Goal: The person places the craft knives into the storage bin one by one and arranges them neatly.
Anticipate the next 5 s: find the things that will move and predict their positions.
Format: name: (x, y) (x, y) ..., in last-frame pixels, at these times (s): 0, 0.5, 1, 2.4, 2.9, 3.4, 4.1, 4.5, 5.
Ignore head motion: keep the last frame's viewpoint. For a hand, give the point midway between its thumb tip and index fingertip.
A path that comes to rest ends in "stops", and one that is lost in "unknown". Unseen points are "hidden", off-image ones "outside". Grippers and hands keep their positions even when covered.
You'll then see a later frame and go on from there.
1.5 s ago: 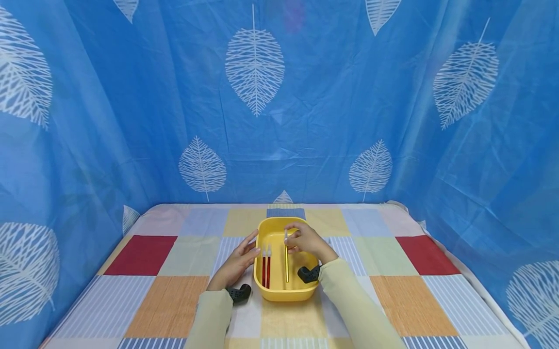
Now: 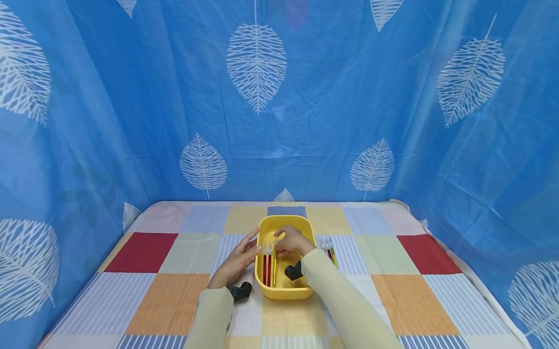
right hand: (275, 244) (273, 247) (274, 244) (295, 224) (316, 225) (327, 231) (336, 246) (335, 251) (335, 252)

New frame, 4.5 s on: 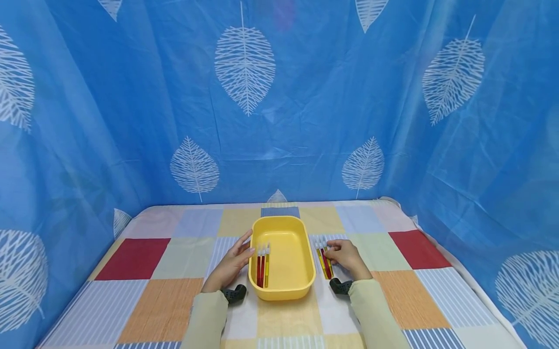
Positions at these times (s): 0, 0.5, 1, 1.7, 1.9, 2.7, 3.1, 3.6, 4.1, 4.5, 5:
yellow craft knife: (329, 261) (329, 261) (330, 260) (328, 253) (326, 249) (317, 240) (309, 242) (299, 248) (290, 249) (283, 250) (276, 254)
right hand: (328, 250) (328, 251) (330, 253) (327, 244) (326, 241) (318, 232) (310, 232) (300, 234) (290, 235) (283, 236) (275, 239)

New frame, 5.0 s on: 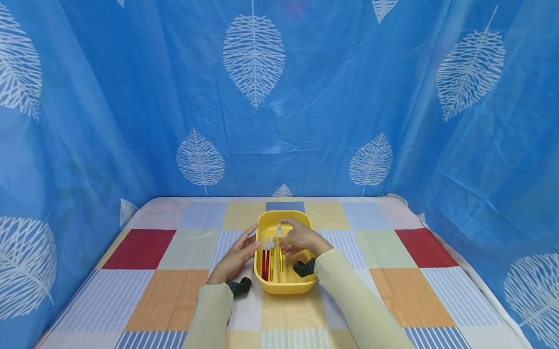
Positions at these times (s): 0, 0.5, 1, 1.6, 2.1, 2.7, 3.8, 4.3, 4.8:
yellow craft knife: (281, 248) (278, 254) (275, 259) stops
right hand: (280, 234) (279, 241) (278, 244) (276, 234) (277, 223) (293, 216) (323, 222) (324, 233) (324, 238)

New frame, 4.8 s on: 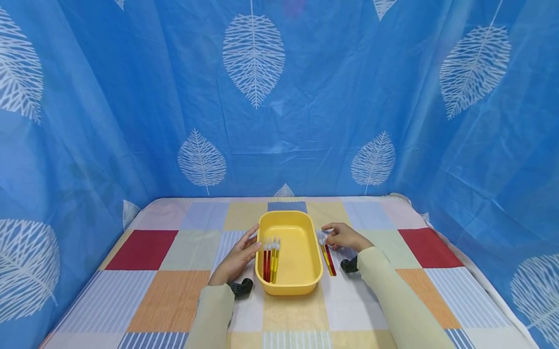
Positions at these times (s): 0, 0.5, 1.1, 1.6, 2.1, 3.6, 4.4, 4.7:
red craft knife: (329, 255) (329, 255) (331, 254) (332, 252) (331, 250) (301, 247) (285, 252) (284, 255)
right hand: (326, 238) (325, 239) (328, 236) (329, 232) (328, 227) (297, 225) (283, 229) (281, 234)

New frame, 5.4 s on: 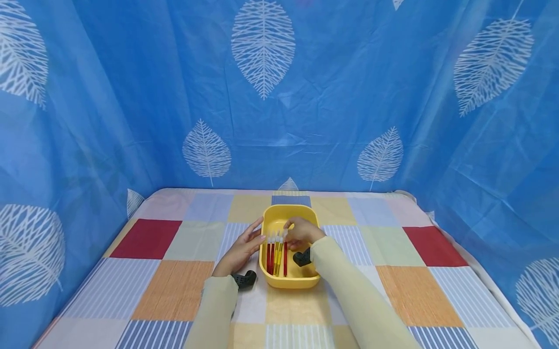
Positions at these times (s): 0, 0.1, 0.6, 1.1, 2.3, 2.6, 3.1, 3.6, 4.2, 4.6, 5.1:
right hand: (286, 236) (285, 236) (285, 237) (287, 231) (294, 216) (305, 212) (322, 210) (328, 222) (326, 232) stops

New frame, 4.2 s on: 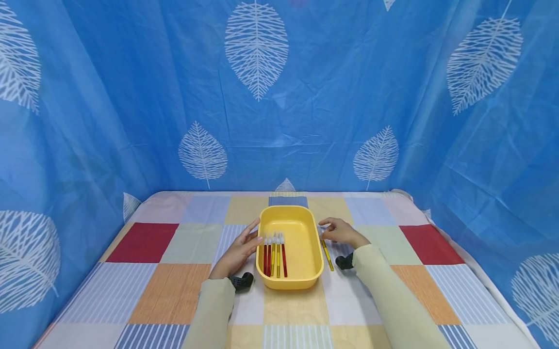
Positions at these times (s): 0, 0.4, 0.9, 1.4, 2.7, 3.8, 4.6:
yellow craft knife: (326, 250) (326, 250) (328, 250) (333, 250) (319, 243) (295, 245) (289, 251)
right hand: (322, 232) (321, 234) (321, 234) (325, 230) (315, 218) (293, 223) (287, 233)

